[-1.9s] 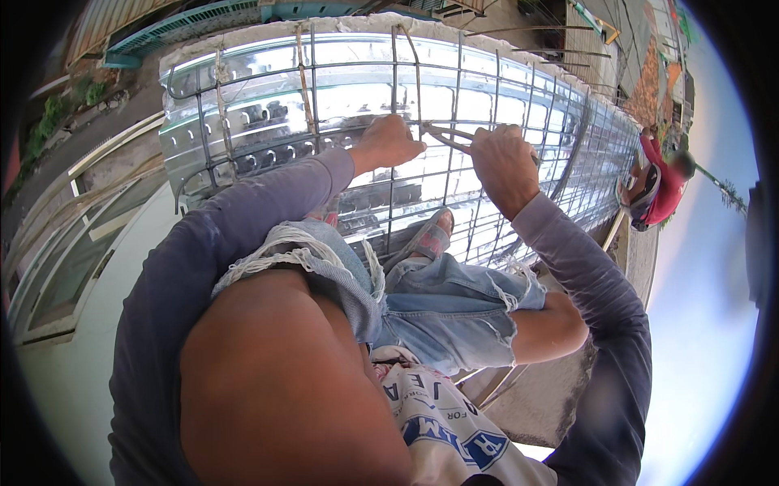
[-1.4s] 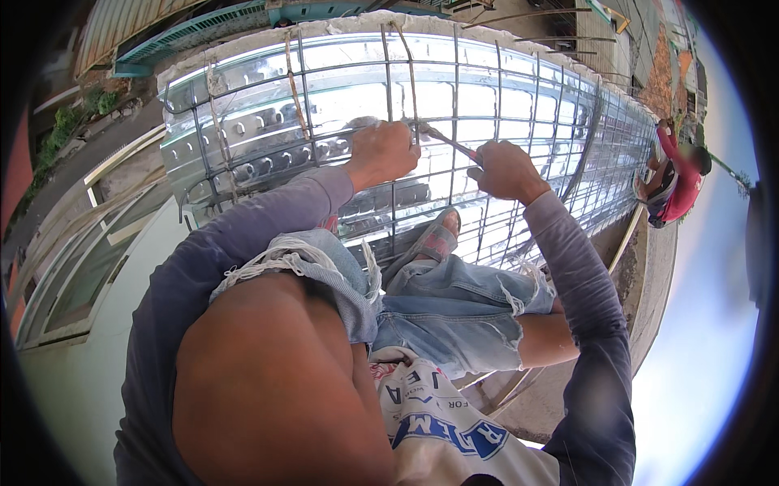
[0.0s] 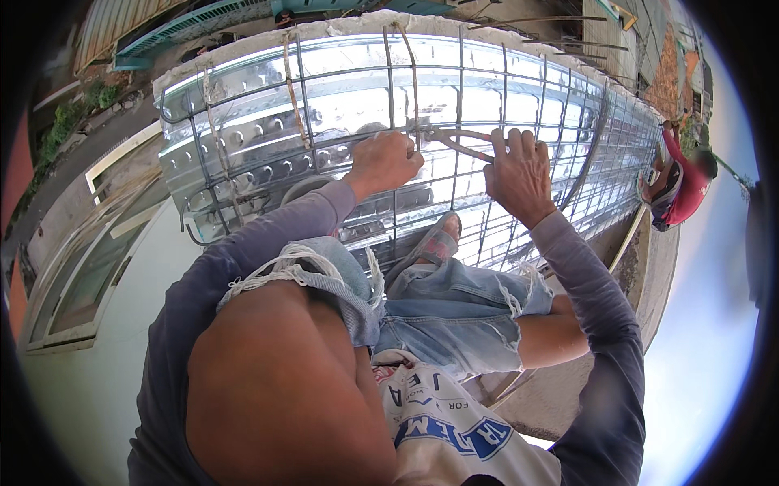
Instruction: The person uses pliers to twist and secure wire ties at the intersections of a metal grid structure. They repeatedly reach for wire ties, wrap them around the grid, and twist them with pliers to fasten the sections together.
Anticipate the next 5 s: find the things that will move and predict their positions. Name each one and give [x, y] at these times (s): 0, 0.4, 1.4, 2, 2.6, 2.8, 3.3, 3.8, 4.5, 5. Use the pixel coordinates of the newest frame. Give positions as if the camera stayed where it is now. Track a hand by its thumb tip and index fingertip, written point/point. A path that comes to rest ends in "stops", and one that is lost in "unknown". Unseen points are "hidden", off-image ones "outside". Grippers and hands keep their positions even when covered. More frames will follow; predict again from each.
metal pliers with red and black handles: [469, 142] [462, 165] [455, 168] [451, 171] [461, 170] [450, 175] [446, 171] [448, 165] [503, 206] [501, 231]
left hand: [421, 160]/[404, 166] [419, 158]/[402, 163] [418, 161]/[404, 168] [420, 163]/[405, 169] [419, 159]/[404, 168] [420, 162]/[403, 170] [420, 161]/[405, 164] [418, 157]/[401, 164] [409, 179]/[382, 182] [375, 158]/[346, 162]
right hand: [497, 163]/[499, 137] [474, 196]/[479, 181] [462, 196]/[472, 212] [457, 201]/[461, 211] [485, 182]/[476, 201] [469, 194]/[450, 216] [453, 202]/[449, 181] [453, 188]/[454, 164] [519, 229]/[519, 225] [504, 252]/[500, 244]

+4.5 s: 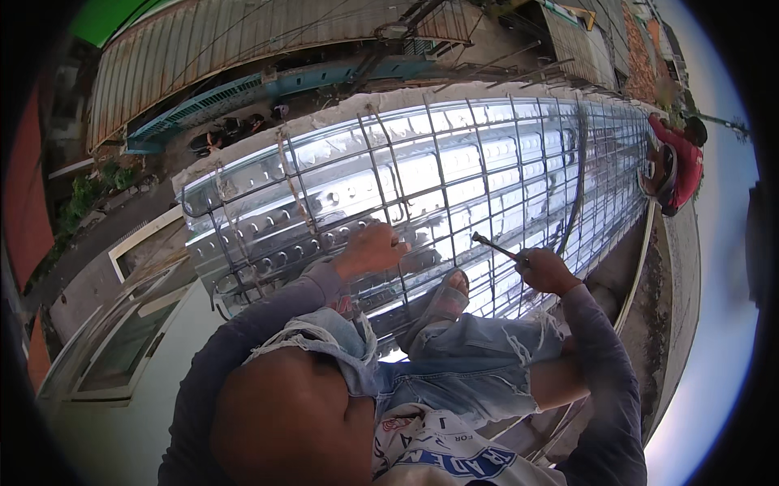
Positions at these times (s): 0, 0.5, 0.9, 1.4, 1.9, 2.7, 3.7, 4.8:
metal pliers with red and black handles: [499, 249] [506, 272] [493, 268] stops
long thin tie wire: hidden hidden hidden hidden hidden hidden [610, 228] [365, 74]
left hand: [407, 245]/[384, 253] [372, 232]/[348, 240] [331, 176]/[304, 185] [326, 133]/[303, 128] [344, 160]/[327, 152] [314, 171]/[295, 167] [636, 206]/[591, 201] outside
right hand: [520, 266]/[520, 262] [514, 291]/[510, 284] [545, 295]/[543, 294] [540, 306]/[534, 304] [537, 303]/[532, 303] [514, 355]/[516, 356] [612, 243]/[606, 249] [494, 265]/[499, 260]

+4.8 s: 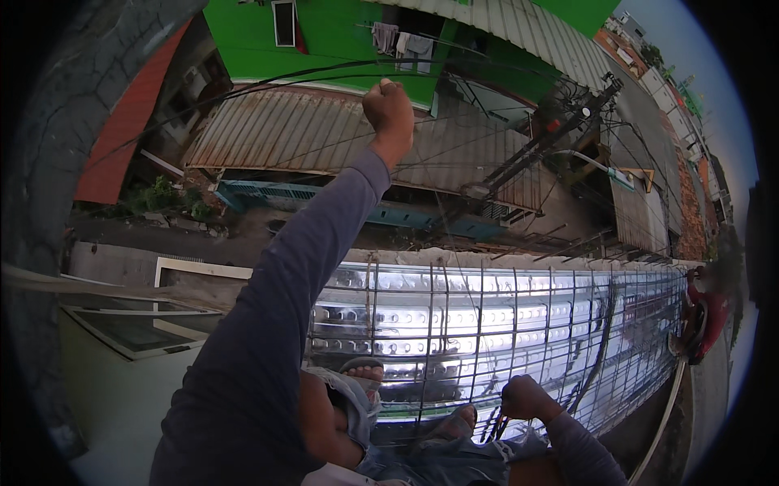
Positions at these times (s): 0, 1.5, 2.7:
long thin tie wire: [448, 237] [612, 263] [634, 278]
left hand: [386, 80]/[404, 90] [613, 255]/[615, 256] [615, 279]/[611, 280]
right hand: [504, 404]/[510, 402] [626, 266]/[618, 262] [661, 270]/[653, 266]

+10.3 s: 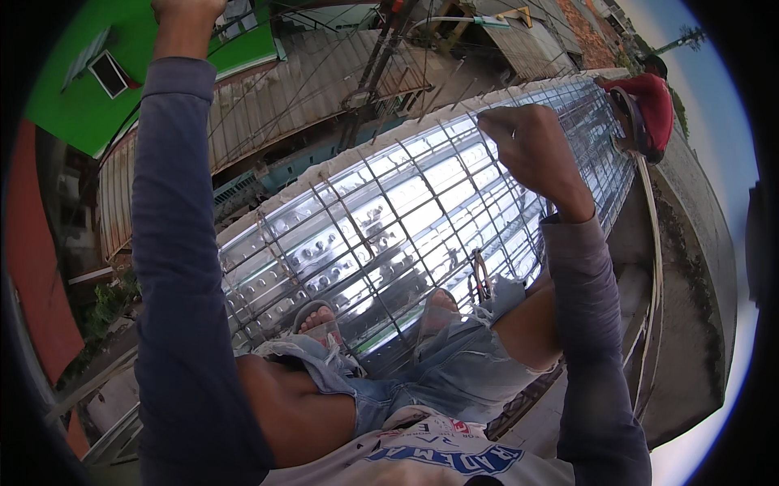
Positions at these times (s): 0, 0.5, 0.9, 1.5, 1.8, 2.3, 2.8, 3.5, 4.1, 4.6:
long thin tie wire: [420, 100] [374, 62] [350, 62] [292, 187] [347, 79] [315, 105] [336, 76] [282, 131] [302, 120] [289, 155]
left hand: outside [151, 13]/[151, 20] [126, 44]/[126, 51] [137, 55]/[135, 58] [141, 55]/[140, 55] [148, 20]/[149, 23] [161, 16]/[166, 14] [130, 47]/[133, 46] [130, 61]/[136, 57] [129, 63]/[131, 62]
right hand: [496, 124]/[488, 121] [510, 126]/[490, 117] [492, 113]/[486, 104] [450, 236]/[450, 240] [498, 109]/[491, 106] [425, 161]/[420, 154] [450, 139]/[447, 135] [460, 214]/[456, 217] [487, 192]/[466, 203] [461, 222]/[435, 216]

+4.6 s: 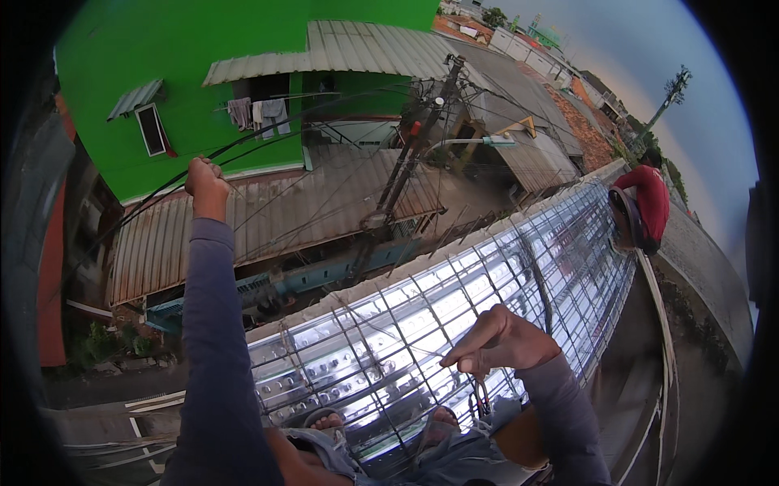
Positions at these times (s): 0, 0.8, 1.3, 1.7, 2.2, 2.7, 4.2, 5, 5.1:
long thin tie wire: [335, 289] [371, 220] [386, 253] [404, 213] [350, 258] [376, 260] [497, 340] [444, 295] [447, 300]
left hand: [199, 155]/[200, 154] [199, 161]/[200, 159] [194, 160]/[195, 159] [222, 147]/[224, 148] [156, 161]/[158, 160] [198, 159]/[201, 158] [467, 247]/[457, 252] [390, 201]/[381, 212] [405, 212]/[389, 223]
right hand: [463, 353]/[444, 348] [516, 275]/[501, 276] [532, 327]/[515, 328] [545, 266]/[537, 268] [523, 338]/[509, 331] [510, 323]/[510, 327] [557, 419]/[562, 407] [516, 320]/[515, 316] [514, 325]/[514, 321]

